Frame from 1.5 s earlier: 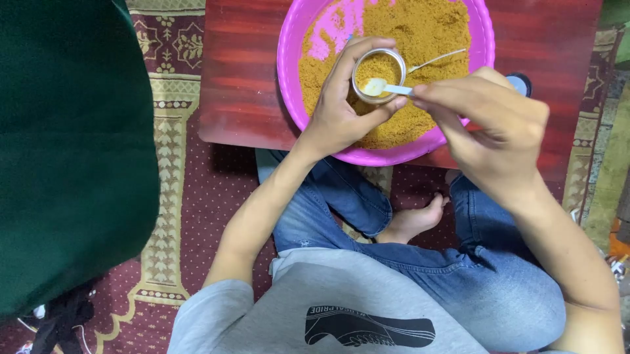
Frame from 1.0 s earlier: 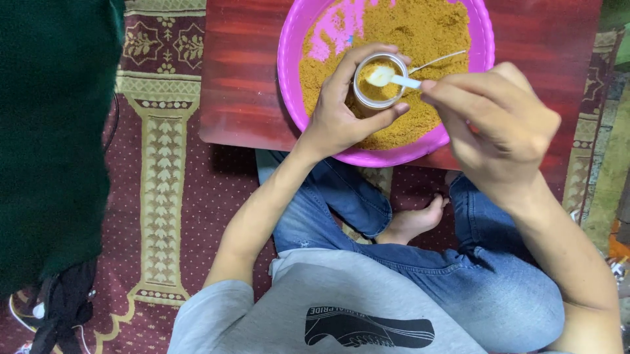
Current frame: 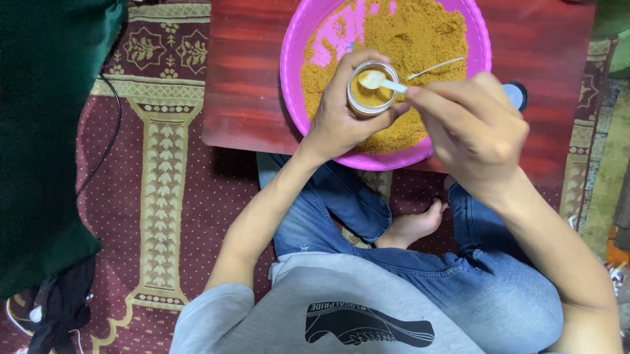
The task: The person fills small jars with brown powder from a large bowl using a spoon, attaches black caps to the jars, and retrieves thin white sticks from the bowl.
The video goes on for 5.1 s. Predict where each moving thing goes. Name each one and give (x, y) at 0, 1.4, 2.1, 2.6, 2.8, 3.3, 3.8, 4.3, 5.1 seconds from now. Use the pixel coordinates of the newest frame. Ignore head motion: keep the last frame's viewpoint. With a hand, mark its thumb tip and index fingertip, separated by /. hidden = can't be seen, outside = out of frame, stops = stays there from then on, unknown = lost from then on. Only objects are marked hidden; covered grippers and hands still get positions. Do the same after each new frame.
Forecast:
left hand: (401, 113)/(384, 60) (403, 108)/(385, 57) (401, 112)/(379, 58) (405, 114)/(383, 59) (409, 123)/(387, 64) (402, 111)/(389, 56) (406, 112)/(387, 62) (405, 109)/(383, 65) (394, 104)/(382, 45)
right hand: (421, 95)/(413, 92) (416, 92)/(408, 86) (426, 93)/(420, 88) (410, 103)/(399, 95) (411, 102)/(402, 96) (429, 86)/(418, 85) (415, 95)/(405, 90) (420, 93)/(410, 90) (426, 85)/(414, 81)

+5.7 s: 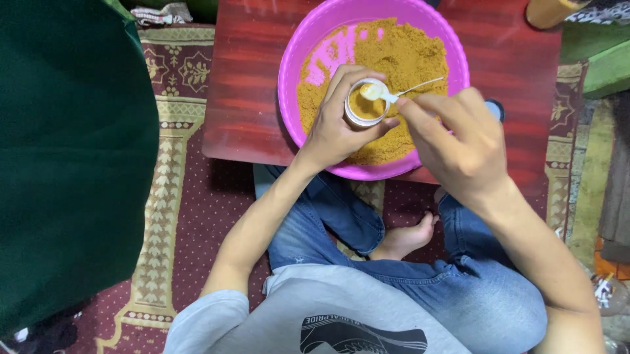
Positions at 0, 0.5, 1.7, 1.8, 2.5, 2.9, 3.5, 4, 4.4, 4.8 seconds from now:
small clear jar of brown powder: (367, 103) (374, 97) (369, 88) (370, 89) (367, 96) (368, 107) (367, 109) stops
small white plastic spoon: (390, 97) (404, 88) (404, 86) (397, 88) (392, 93) (376, 101) (386, 100) (381, 107) (391, 105) (382, 107)
left hand: (397, 125)/(381, 77) (403, 118)/(390, 72) (398, 105)/(379, 60) (400, 106)/(382, 60) (397, 114)/(382, 68) (394, 127)/(370, 83) (385, 134)/(385, 77) (386, 134)/(369, 86) (387, 137)/(386, 85) (375, 144)/(388, 83)
right hand: (411, 108)/(401, 100) (430, 89)/(415, 95) (432, 87)/(414, 93) (421, 90)/(405, 96) (420, 93)/(402, 101) (403, 98)/(384, 105) (411, 99)/(395, 106) (404, 114)/(392, 109) (417, 110)/(401, 107) (405, 115)/(390, 107)

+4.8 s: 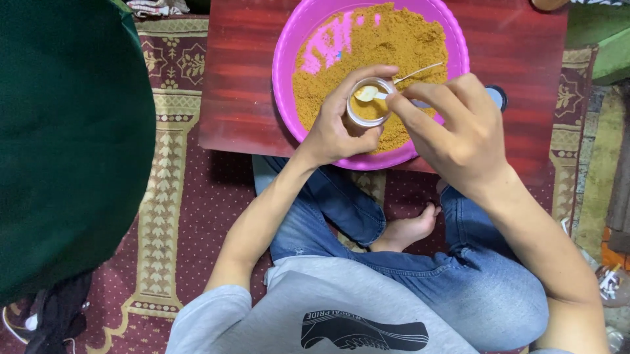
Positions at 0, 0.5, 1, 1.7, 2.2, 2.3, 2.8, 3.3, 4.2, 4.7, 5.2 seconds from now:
small clear jar of brown powder: (370, 103) (366, 108) (372, 107) (365, 112) (371, 106) (373, 108) (365, 111) stops
left hand: (376, 135)/(388, 71) (387, 132)/(370, 83) (385, 135)/(389, 69) (385, 129)/(370, 86) (382, 134)/(387, 68) (384, 138)/(393, 72) (391, 134)/(381, 65) (386, 132)/(363, 64) (382, 136)/(371, 55) (379, 128)/(353, 69) (383, 138)/(359, 66)
right hand: (406, 104)/(391, 96) (395, 111)/(384, 101) (400, 109)/(390, 103) (403, 115)/(392, 107) (410, 104)/(398, 98) (399, 109)/(388, 102) (412, 111)/(402, 107) (399, 118)/(390, 110) (396, 119)/(382, 107) stops

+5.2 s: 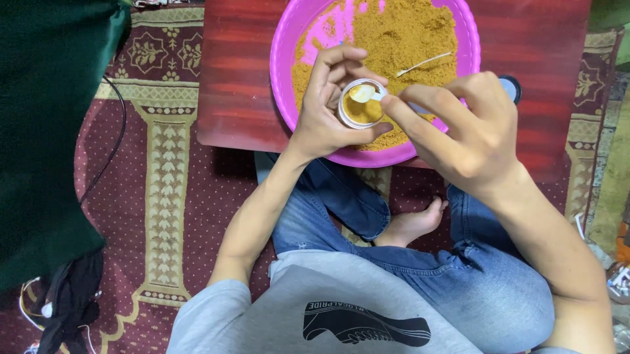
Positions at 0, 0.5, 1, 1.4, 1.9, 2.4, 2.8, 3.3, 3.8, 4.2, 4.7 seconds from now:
small clear jar of brown powder: (363, 104) (361, 103) (359, 105) (364, 103) (358, 109) (358, 109) (370, 85) (362, 86) (365, 88) stops
small white plastic spoon: (377, 96) (374, 95) (367, 103) (380, 94) (373, 100) (370, 106) (396, 77) (389, 82) (386, 82) (379, 85) (378, 78)
left hand: (386, 131)/(360, 54) (377, 127)/(370, 42) (379, 124)/(351, 63) (386, 130)/(369, 54) (372, 135)/(369, 54) (375, 138)/(366, 57) (392, 120)/(377, 46) (400, 109)/(361, 43) (390, 104)/(375, 55) (394, 107)/(375, 52) (395, 107)/(379, 54)
right hand: (399, 112)/(386, 98) (396, 107)/(382, 95) (389, 112)/(377, 105) (402, 110)/(389, 96) (395, 114)/(381, 102) (391, 120)/(380, 110) (414, 83)/(415, 72) (413, 90)/(406, 86) (402, 91)/(391, 90) (394, 95)/(385, 90) (395, 88)/(382, 82)

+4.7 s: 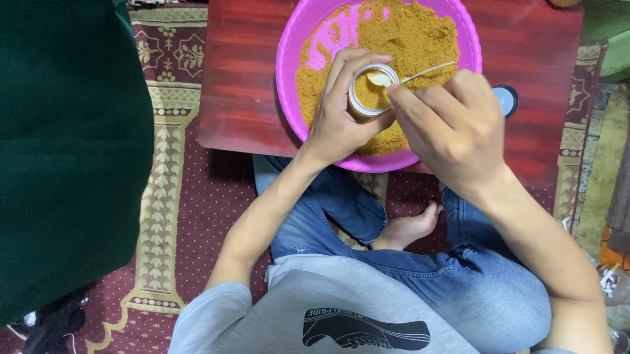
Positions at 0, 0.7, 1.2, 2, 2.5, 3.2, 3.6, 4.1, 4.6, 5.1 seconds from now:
small white plastic spoon: (386, 83) (381, 87) (377, 93) (377, 96) (378, 101) (387, 88) (386, 86) (382, 87) (389, 80) (385, 86)
left hand: (398, 112)/(385, 59) (394, 126)/(394, 65) (391, 131)/(394, 72) (394, 127)/(390, 75) (396, 129)/(386, 53) (401, 120)/(378, 50) (399, 116)/(381, 54) (391, 114)/(379, 50) (396, 118)/(373, 42) (395, 120)/(380, 49)
right hand: (401, 93)/(390, 87) (403, 97)/(388, 92) (399, 102)/(381, 93) (400, 102)/(385, 99) (401, 104)/(389, 104) (405, 96)/(397, 91) (402, 96)/(392, 88) stops

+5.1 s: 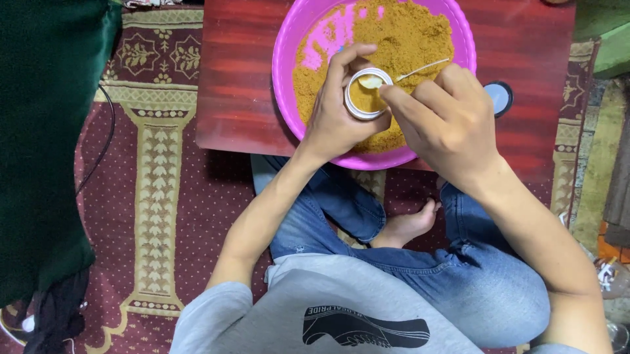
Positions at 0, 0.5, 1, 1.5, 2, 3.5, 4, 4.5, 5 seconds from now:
small clear jar of brown powder: (369, 93) (368, 94) (372, 89) (367, 92) (367, 94) (332, 67) (315, 60) (319, 77) (330, 83)
small white plastic spoon: (377, 84) (379, 85) (387, 83) (378, 83) (379, 84) (403, 108) (376, 114) (384, 104) (404, 92)
left hand: (389, 118)/(370, 48) (392, 118)/(364, 47) (392, 111)/(360, 48) (388, 110)/(354, 42) (390, 115)/(363, 45) (366, 77)/(310, 33) (349, 67)/(292, 29) (354, 83)/(306, 36) (356, 95)/(322, 40)
right hand: (395, 91)/(383, 86) (397, 94)/(384, 88) (406, 92)/(393, 85) (400, 93)/(385, 87) (399, 93)/(385, 87) (418, 106)/(414, 100) (386, 113)/(381, 109) (396, 103)/(389, 101) (418, 89)/(411, 81)

